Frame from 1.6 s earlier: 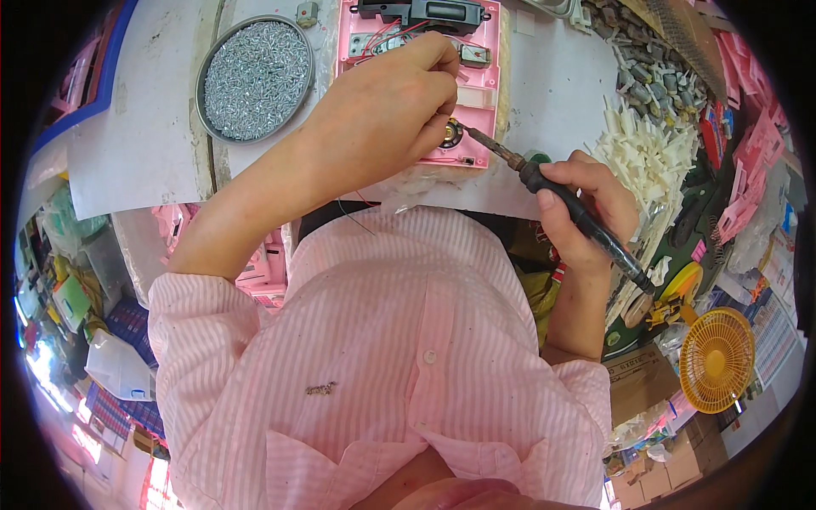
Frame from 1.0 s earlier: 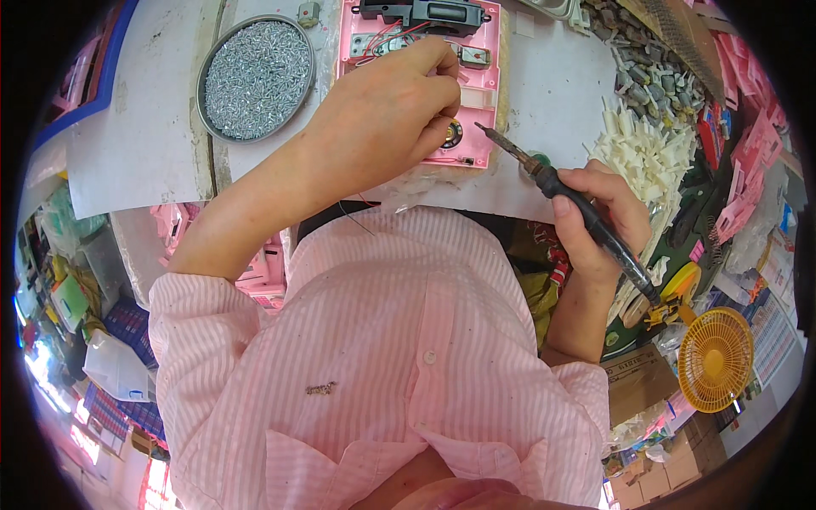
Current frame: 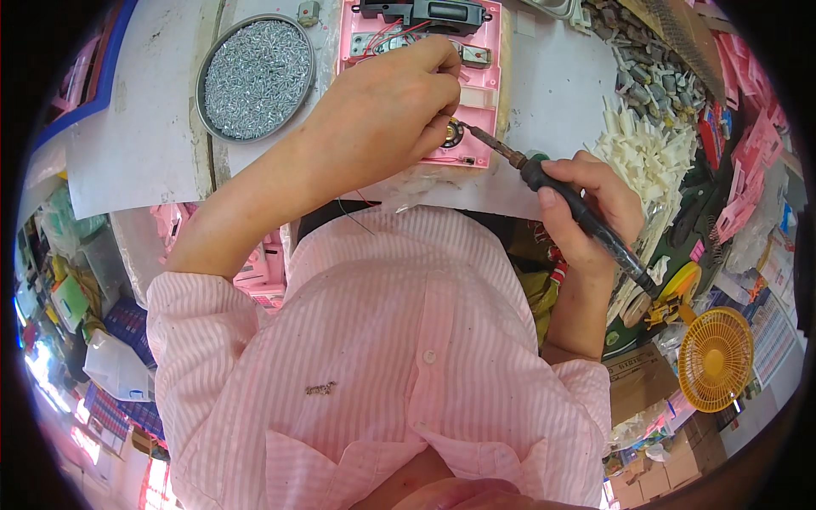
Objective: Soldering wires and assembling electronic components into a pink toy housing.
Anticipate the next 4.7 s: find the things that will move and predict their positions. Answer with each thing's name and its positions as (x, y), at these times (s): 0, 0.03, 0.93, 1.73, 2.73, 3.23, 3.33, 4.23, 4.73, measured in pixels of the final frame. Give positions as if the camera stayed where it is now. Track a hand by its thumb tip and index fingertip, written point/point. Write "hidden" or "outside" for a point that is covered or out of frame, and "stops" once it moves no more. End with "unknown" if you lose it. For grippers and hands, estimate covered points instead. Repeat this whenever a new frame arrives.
black soldering iron: (566, 201) (566, 201) (583, 207) (570, 202) (716, 268) hidden hidden hidden hidden
short thin wire: (454, 122) (454, 122) hidden hidden hidden (518, 165) stops
left hand: (442, 117)/(438, 103) (443, 117)/(438, 103) (451, 116)/(456, 108) (446, 121)/(449, 113) (455, 124)/(456, 108) (509, 141)/(493, 141) (502, 135)/(487, 136) (507, 152)/(491, 133) (508, 154)/(490, 137)
right hand: (538, 189)/(552, 167) (539, 189)/(552, 167) (561, 195)/(577, 172) (539, 188)/(551, 163) (711, 273)/(709, 268) (513, 187)/(537, 177) (510, 176)/(533, 163) (501, 175)/(524, 172) (508, 177)/(531, 177)

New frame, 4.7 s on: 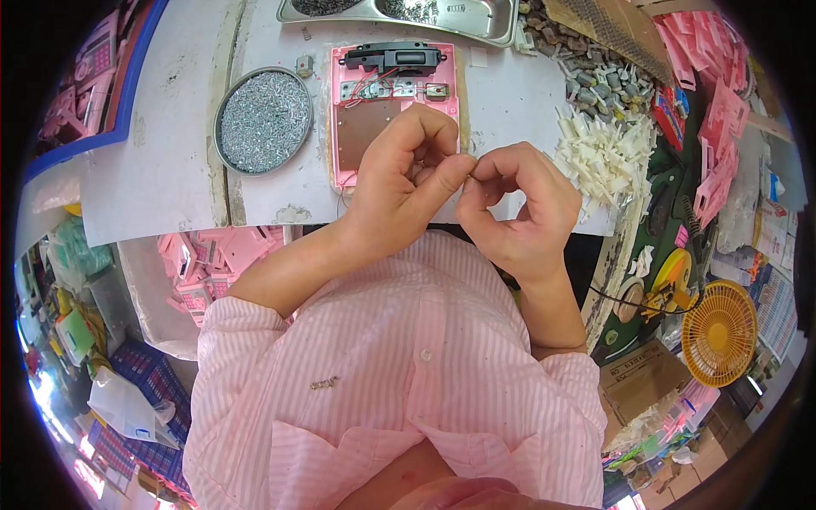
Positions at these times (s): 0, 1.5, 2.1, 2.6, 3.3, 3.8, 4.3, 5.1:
short thin wire: (472, 167) (471, 165) (473, 168) (471, 168) (468, 167) (469, 166) (468, 163) (465, 150)
right hand: (469, 181)/(485, 175) (473, 181)/(485, 173) (470, 183)/(483, 176) (465, 180)/(482, 173) (463, 178)/(478, 172) (464, 180)/(479, 171) (462, 175)/(477, 169) (461, 166)/(476, 145)

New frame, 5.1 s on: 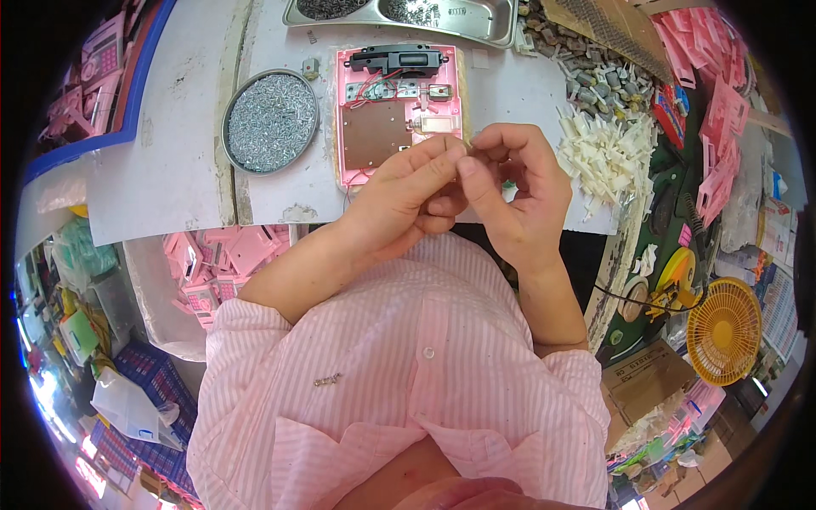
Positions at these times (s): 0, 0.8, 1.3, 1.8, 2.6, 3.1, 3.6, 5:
short thin wire: (467, 148) (465, 168) (471, 171) (471, 170) (469, 166) (470, 153) hidden hidden
left hand: (456, 142)/(472, 162) (453, 156)/(458, 157) (467, 165)/(456, 154) (465, 164)/(457, 156) (458, 168)/(454, 156) (459, 160)/(463, 178) (440, 151)/(457, 172) (419, 107)/(427, 91)
right hand: (464, 163)/(478, 142) (463, 179)/(483, 161) (463, 182)/(484, 174) (460, 183)/(481, 177) (460, 179)/(479, 165) (508, 161)/(535, 144) (569, 139)/(570, 115) (462, 145)/(466, 129)

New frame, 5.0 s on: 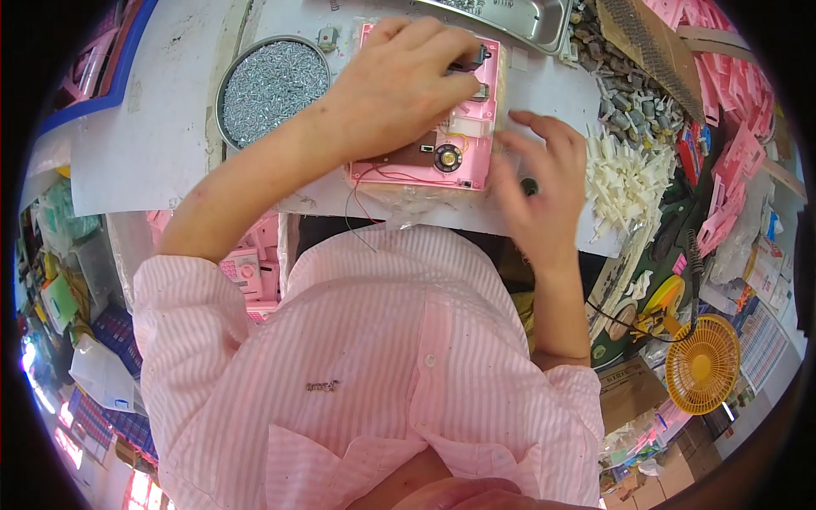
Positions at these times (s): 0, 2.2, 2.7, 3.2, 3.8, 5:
pink plastic back cover: hidden hidden (697, 197) (667, 168) (469, 40) (426, 100)
left hand: (450, 102)/(464, 88) (407, 163)/(467, 92) (396, 161)/(444, 96) (428, 223)/(470, 162) (472, 61)/(464, 23) (323, 123)/(321, 94)

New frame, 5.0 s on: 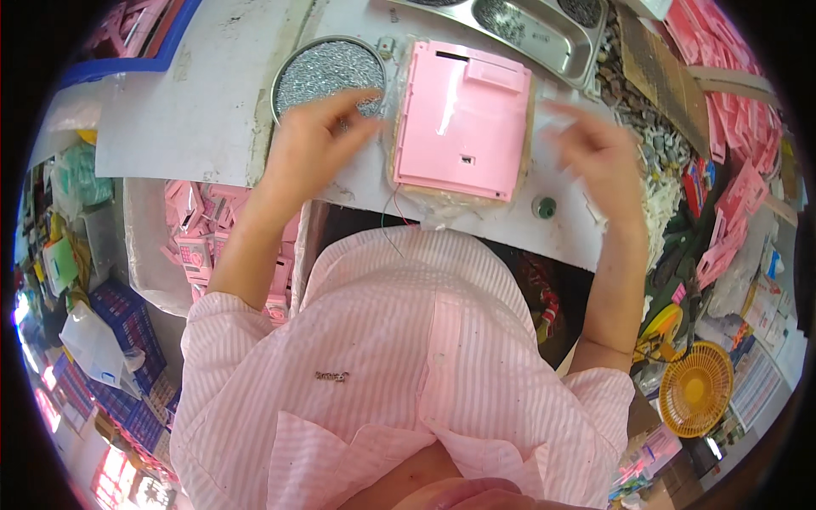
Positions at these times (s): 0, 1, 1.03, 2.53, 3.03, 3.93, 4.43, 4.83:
gray electric screwdriver: hidden (679, 238) (678, 236) (629, 262) (681, 262) (705, 169) (684, 80) (654, 45)
left hand: (372, 123)/(373, 97) (461, 181)/(462, 169) (464, 182)/(464, 169) (384, 97)/(379, 95) (498, 204)/(501, 194) (508, 152)/(509, 143) (381, 79)/(372, 64) (336, 80)/(326, 84)
right hand: (568, 119)/(563, 85) (636, 237)/(651, 103) (637, 243)/(652, 107) (537, 213)/(555, 183) (634, 281)/(648, 208) (659, 168)/(660, 103) (609, 46)/(616, 25) (580, 29)/(579, 7)

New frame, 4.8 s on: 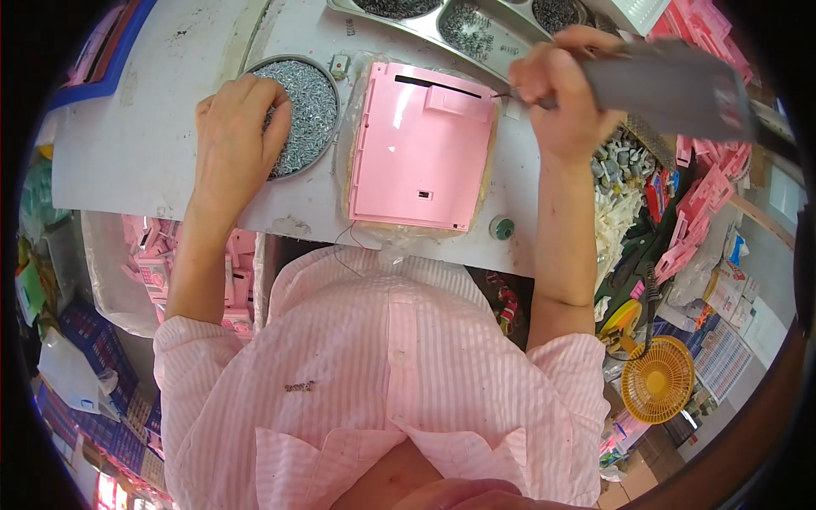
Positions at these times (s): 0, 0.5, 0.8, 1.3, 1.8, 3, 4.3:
gray electric screwdriver: (644, 84) (615, 205) (556, 173) (561, 2) (588, 8) (535, 173) (484, 262)
left hand: (286, 105)/(276, 109) (378, 157)/(375, 147) (374, 161)/(365, 144) (290, 101)/(277, 106) (350, 121)/(347, 113) (367, 156)/(361, 148) (316, 121)/(331, 87)
right hand: (562, 59)/(565, 33) (561, 195)/(529, 45) (479, 159)/(434, 47) outside outside (406, 142)/(372, 57) (343, 242)/(350, 194)

